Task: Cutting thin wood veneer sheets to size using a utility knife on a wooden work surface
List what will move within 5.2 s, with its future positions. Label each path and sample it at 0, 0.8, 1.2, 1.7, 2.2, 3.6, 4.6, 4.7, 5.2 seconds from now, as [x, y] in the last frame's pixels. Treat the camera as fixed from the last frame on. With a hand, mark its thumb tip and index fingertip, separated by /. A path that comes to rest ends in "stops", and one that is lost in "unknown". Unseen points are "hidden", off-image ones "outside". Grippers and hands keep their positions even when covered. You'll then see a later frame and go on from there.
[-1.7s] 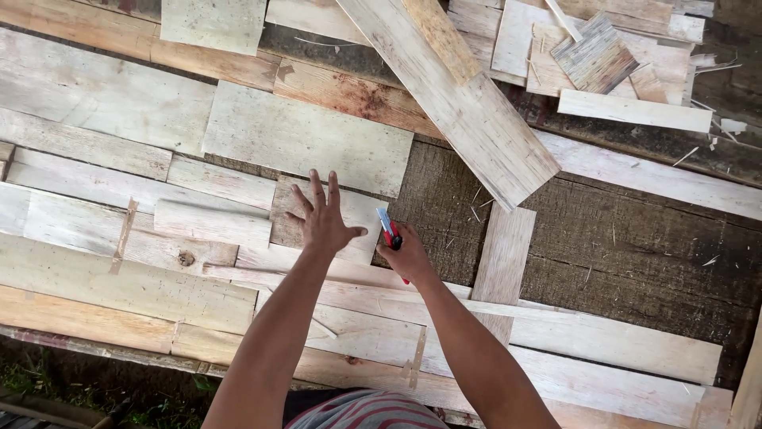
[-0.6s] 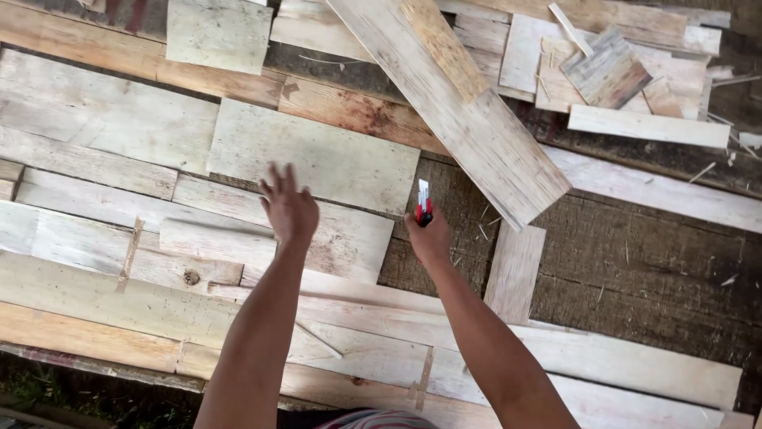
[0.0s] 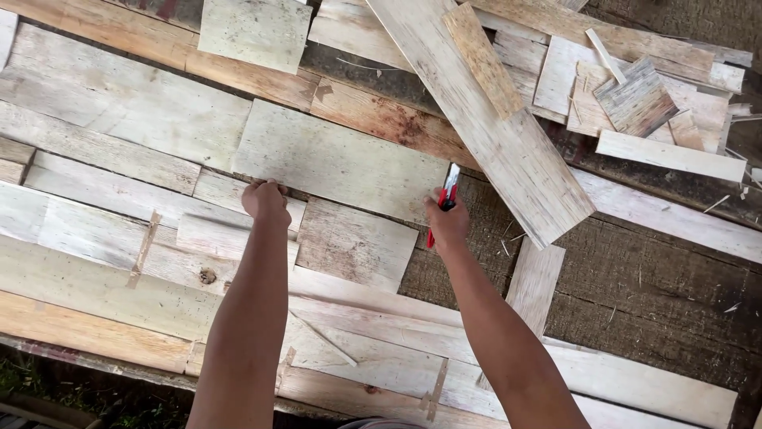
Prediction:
red utility knife: [445, 200] [464, 213] [476, 211] [466, 205] [457, 202] [454, 204] [446, 237] [441, 245] [430, 252]
wide pale yellow veneer sheet: [342, 162] [338, 185] [362, 170] [355, 169] [345, 163] stops
left hand: [269, 182]/[269, 181] [229, 167]/[261, 150] [252, 167]/[256, 163] [248, 173]/[249, 170] [238, 173]/[235, 169] [234, 176]/[231, 171] [320, 236]/[305, 199] [342, 259]/[328, 212] [356, 274]/[344, 222]
right hand: [428, 197]/[438, 192] [451, 198]/[458, 191] [455, 210]/[471, 193] [449, 205]/[460, 191] [439, 201]/[449, 188] [435, 203]/[447, 189] [427, 235]/[439, 227] [421, 245]/[433, 240] [414, 254]/[426, 249]

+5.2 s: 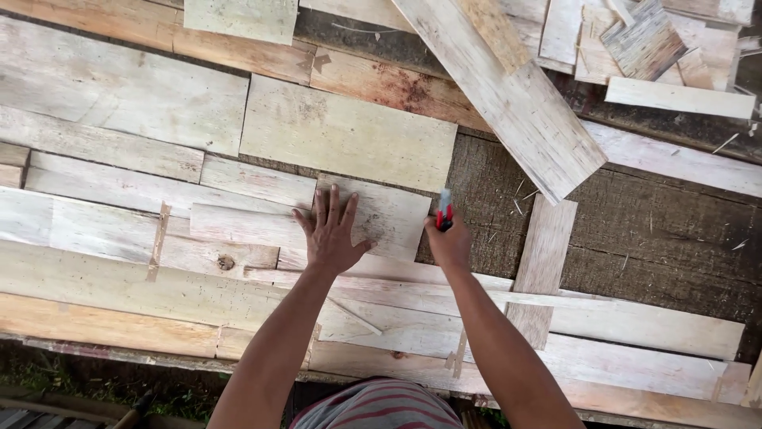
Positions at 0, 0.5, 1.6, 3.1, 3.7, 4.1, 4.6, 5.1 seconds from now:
red utility knife: [444, 216] [450, 195] [435, 223] [432, 234] [428, 235] [428, 234] [431, 205] [349, 172]
left hand: [373, 244]/[355, 193] [377, 217]/[353, 170] [392, 245]/[371, 194] [397, 240]/[375, 198] [395, 242]/[376, 199] [394, 242]/[375, 199] [400, 232]/[368, 189] [401, 230]/[368, 187]
right hand: [428, 219]/[439, 213] [437, 199]/[457, 188] [421, 231]/[432, 225] [411, 253]/[436, 233] [410, 258]/[431, 228] [412, 256]/[431, 228] [424, 209]/[432, 205] [352, 179]/[358, 170]

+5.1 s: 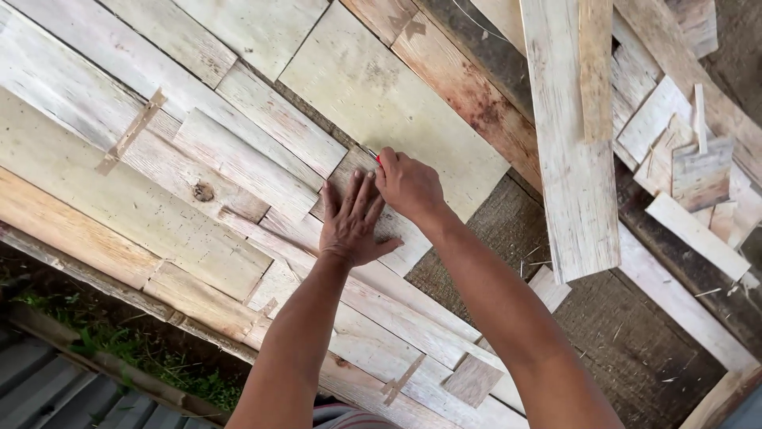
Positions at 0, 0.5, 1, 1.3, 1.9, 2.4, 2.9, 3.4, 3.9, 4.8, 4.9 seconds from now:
red utility knife: [379, 161] [379, 158] [380, 155] [383, 158] [428, 170] [425, 171] [430, 251] [414, 314] [443, 333] [619, 312] [648, 292]
long narrow pinkish veneer strip: [387, 304] [387, 304] [387, 304] [387, 304] [387, 304] [387, 304] [387, 304] [387, 304] [397, 308] [476, 345] [476, 345]
left hand: [401, 244]/[389, 186] [402, 243]/[391, 184] [401, 243]/[393, 183] [404, 242]/[392, 185] [404, 242]/[393, 185] [403, 243]/[392, 184] [402, 243]/[391, 187] [371, 255]/[374, 225] [374, 308]/[386, 293] [558, 295]/[564, 279] [585, 267]/[597, 252]
right hand: [378, 170]/[388, 164] [377, 169]/[387, 161] [378, 170]/[390, 162] [382, 170]/[393, 166] [422, 178]/[431, 173] [417, 179]/[428, 169] [415, 263]/[428, 253] [404, 324]/[415, 312] [432, 340]/[446, 326] [609, 312]/[612, 305] [636, 287]/[643, 278]

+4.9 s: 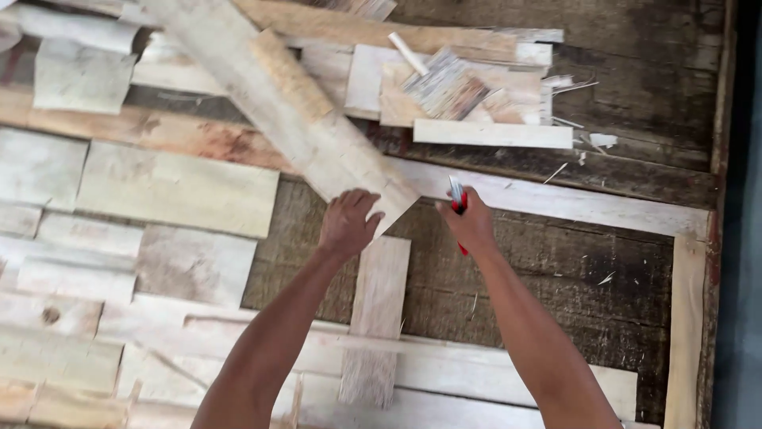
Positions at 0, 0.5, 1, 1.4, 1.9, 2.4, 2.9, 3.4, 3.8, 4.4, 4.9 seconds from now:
red utility knife: [458, 206] [427, 74] [422, 146] [358, 285] [233, 300] [147, 246] [140, 236] [144, 238] [141, 244] [199, 278] [234, 279]
short thin veneer sliver: [408, 54] [409, 57] [386, 113] [301, 281] [173, 296] [88, 231] [93, 222] [97, 222] [87, 227] [154, 268] [162, 275]
left hand: [380, 216]/[379, 198] [419, 144]/[412, 118] [384, 180]/[373, 159] [270, 281]/[259, 263] [138, 301]/[136, 292] [47, 239]/[51, 219] [70, 233]/[70, 213] [76, 235]/[75, 213] [53, 234]/[50, 215] [127, 268]/[130, 254] [153, 261]/[155, 251]
right hand: [438, 208]/[450, 197] [418, 80]/[428, 72] [401, 137]/[404, 141] [336, 287]/[339, 279] [212, 299]/[220, 291] [126, 242]/[141, 236] [123, 229]/[136, 224] [127, 232]/[138, 224] [123, 237]/[136, 229] [185, 270]/[195, 266] [217, 270]/[230, 266]

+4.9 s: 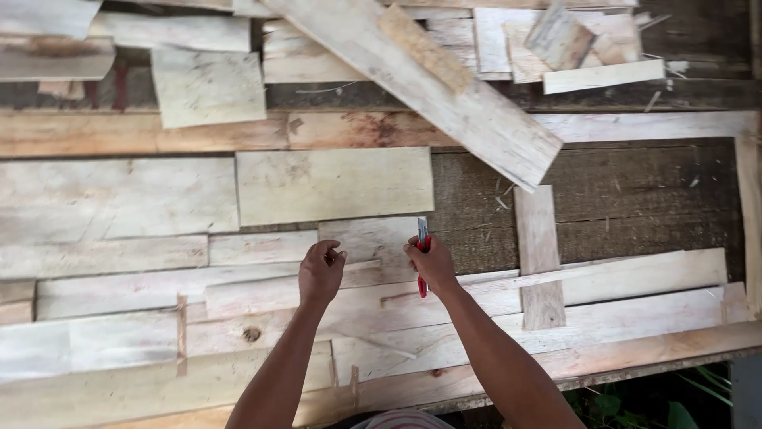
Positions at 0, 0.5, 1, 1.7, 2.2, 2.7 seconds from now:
red utility knife: [423, 253] [537, 177] [558, 114] [520, 180] [436, 325] [438, 326]
white rectangular veneer strip: [604, 76] [604, 76] [601, 76] [565, 134] [420, 289] [349, 325]
left hand: [341, 256]/[337, 247] [426, 207]/[424, 200] [452, 189]/[449, 183] [469, 206]/[451, 196] [341, 311]/[341, 302] [264, 339]/[261, 325]
right hand: [406, 249]/[410, 243] [533, 153]/[536, 160] [563, 88]/[570, 94] [513, 154]/[531, 163] [417, 312]/[429, 310] [421, 317]/[432, 306]

